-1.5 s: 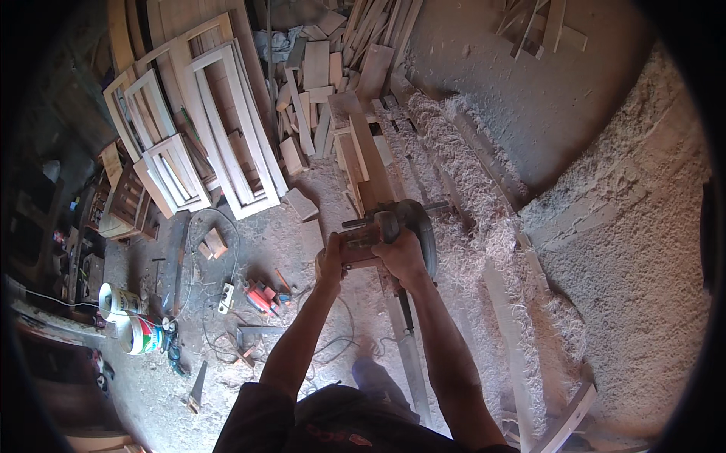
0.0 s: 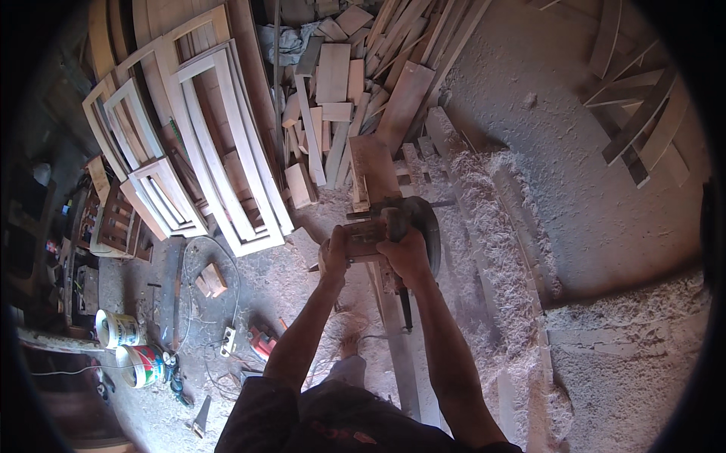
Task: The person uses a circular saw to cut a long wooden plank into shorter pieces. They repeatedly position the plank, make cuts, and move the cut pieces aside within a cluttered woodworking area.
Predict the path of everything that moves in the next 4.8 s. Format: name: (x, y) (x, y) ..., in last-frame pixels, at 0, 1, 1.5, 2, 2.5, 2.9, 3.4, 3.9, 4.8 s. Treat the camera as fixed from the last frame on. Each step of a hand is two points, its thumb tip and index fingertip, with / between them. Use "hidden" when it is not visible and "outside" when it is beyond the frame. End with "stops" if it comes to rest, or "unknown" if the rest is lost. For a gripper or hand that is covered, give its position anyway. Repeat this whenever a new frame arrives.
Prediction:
handheld circular saw: (388, 233) (399, 210) (483, 421) outside (458, 452) outside outside (442, 449) outside
left hand: (336, 225)/(351, 235) (343, 210)/(350, 213) (419, 424)/(435, 393) outside/(440, 435) (417, 438)/(428, 427) outside/(443, 446) outside/(449, 442) (435, 447)/(441, 428) outside/(441, 438)
right hand: (382, 245)/(385, 236) (395, 244)/(401, 233) (459, 448)/(476, 434) outside outside outside outside outside outside

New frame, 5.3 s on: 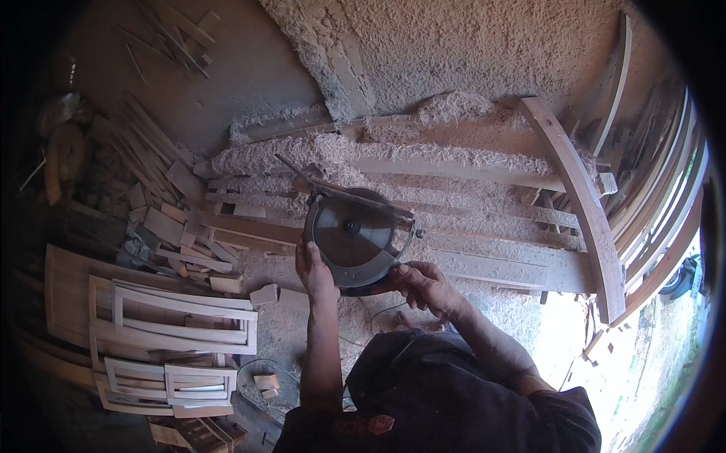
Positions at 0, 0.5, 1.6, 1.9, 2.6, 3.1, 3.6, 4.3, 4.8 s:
right hand: (405, 265)/(398, 282) (403, 281)/(413, 268) (384, 286)/(423, 217) (384, 286)/(422, 216) (382, 283)/(422, 210) (400, 281)/(421, 212) (424, 156)/(425, 131) (391, 162)/(399, 128) (402, 168)/(407, 127)

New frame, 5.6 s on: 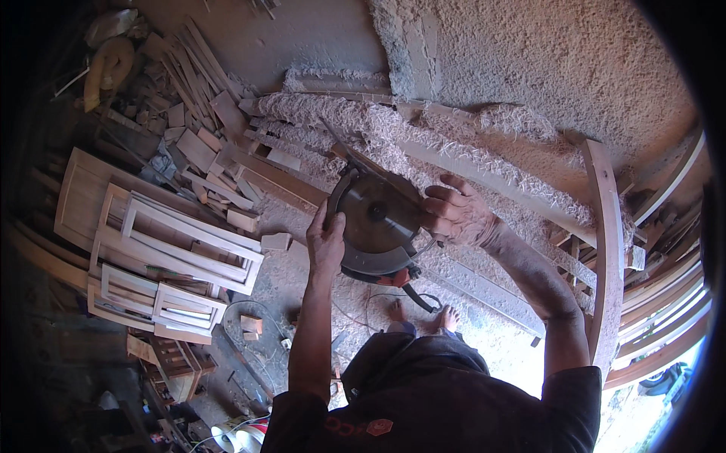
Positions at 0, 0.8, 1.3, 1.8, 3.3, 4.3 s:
handheld circular saw: (378, 223) (380, 221) (381, 219) (375, 218) (376, 216) (379, 207)
left hand: (339, 213)/(331, 198) (338, 208)/(330, 195) (340, 207)/(332, 195) (342, 206)/(332, 194) (340, 200)/(334, 187) (394, 267)/(417, 211)
right hand: (433, 226)/(421, 217) (453, 175)/(461, 133) (460, 179)/(476, 134) (423, 233)/(417, 213) (379, 295)/(361, 287) (410, 258)/(435, 221)

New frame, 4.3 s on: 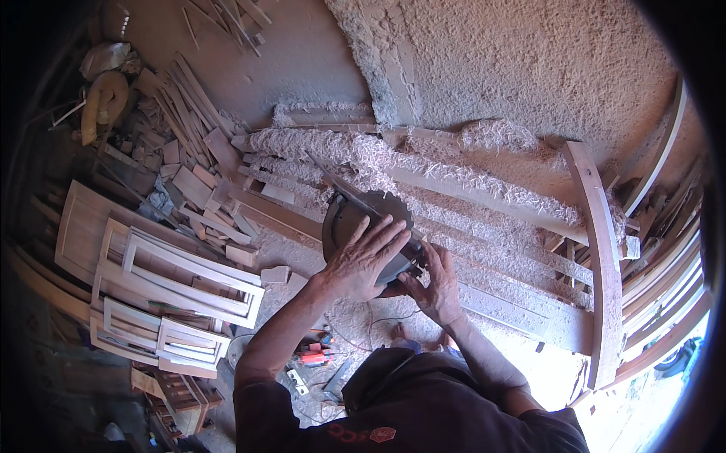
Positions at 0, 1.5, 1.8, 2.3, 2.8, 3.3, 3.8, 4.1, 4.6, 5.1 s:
handheld circular saw: (369, 232) (372, 237) (371, 238) (371, 237) (373, 235) (384, 233) (484, 256) (570, 288) (585, 340) (567, 350)
left hand: (388, 288)/(404, 232) (393, 281)/(405, 235) (392, 279)/(404, 234) (393, 283)/(405, 233) (394, 281)/(406, 237) (348, 218)/(351, 219) (341, 212)/(321, 202) (481, 299)/(466, 268) (503, 357)/(502, 349) (499, 339)/(497, 304)
right hand: (402, 277)/(422, 240) (412, 272)/(423, 279) (424, 262)/(422, 279) (426, 260)/(405, 281) (383, 312)/(373, 295) (381, 283)/(362, 263) (493, 299)/(494, 283) (578, 333)/(580, 322) (599, 368)/(594, 338) (584, 373)/(574, 349)

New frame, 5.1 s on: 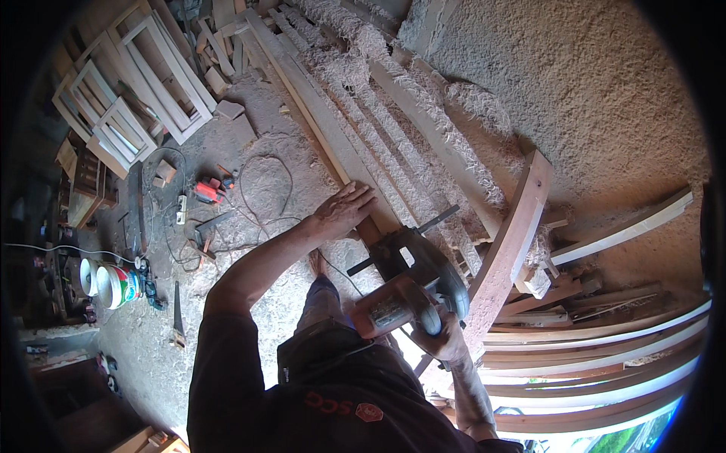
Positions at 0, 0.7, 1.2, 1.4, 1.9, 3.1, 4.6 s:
handheld circular saw: (411, 285) (408, 281) (399, 267) (393, 257) (369, 216) (316, 130) (277, 64)
left hand: (355, 239)/(374, 201) (351, 234)/(368, 200) (346, 220)/(368, 197) (341, 210)/(362, 187) (323, 175)/(336, 150) (266, 142)/(275, 149) (240, 76)/(246, 86)
right hand: (416, 332)/(419, 291) (405, 328)/(412, 310) (399, 314)/(404, 294) (393, 299)/(398, 286) (367, 253)/(369, 235) (293, 142)/(306, 119) (256, 71)/(265, 59)

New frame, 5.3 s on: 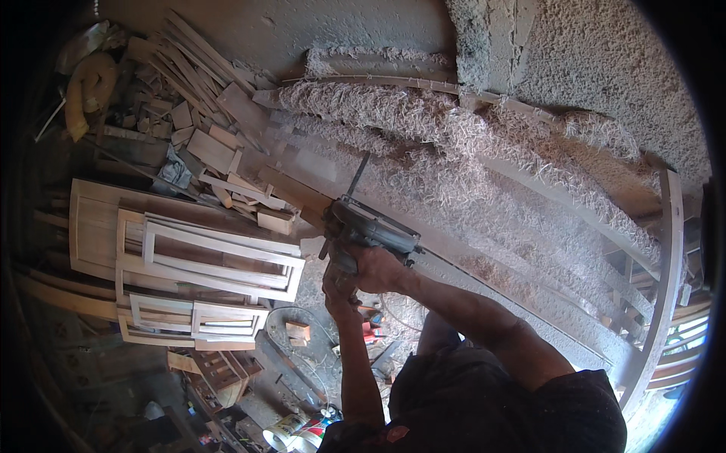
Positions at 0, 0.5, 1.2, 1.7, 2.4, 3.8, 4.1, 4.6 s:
handheld circular saw: (363, 236) (345, 226) (324, 218) (306, 204) (277, 190) (255, 166) (381, 192) (566, 415)
left hand: (325, 279)/(336, 272) (306, 268)/(320, 264) (290, 258)/(303, 254) (281, 239)/(291, 236) (260, 218)/(272, 218) (246, 226)/(254, 220) (325, 226)/(335, 225) unknown
right hand: (347, 280)/(339, 247) (331, 268)/(321, 236) (311, 254)/(300, 225) (293, 232)/(291, 208) (268, 212)/(265, 190) (239, 191)/(239, 173) (339, 240)/(346, 215) (534, 418)/(555, 413)

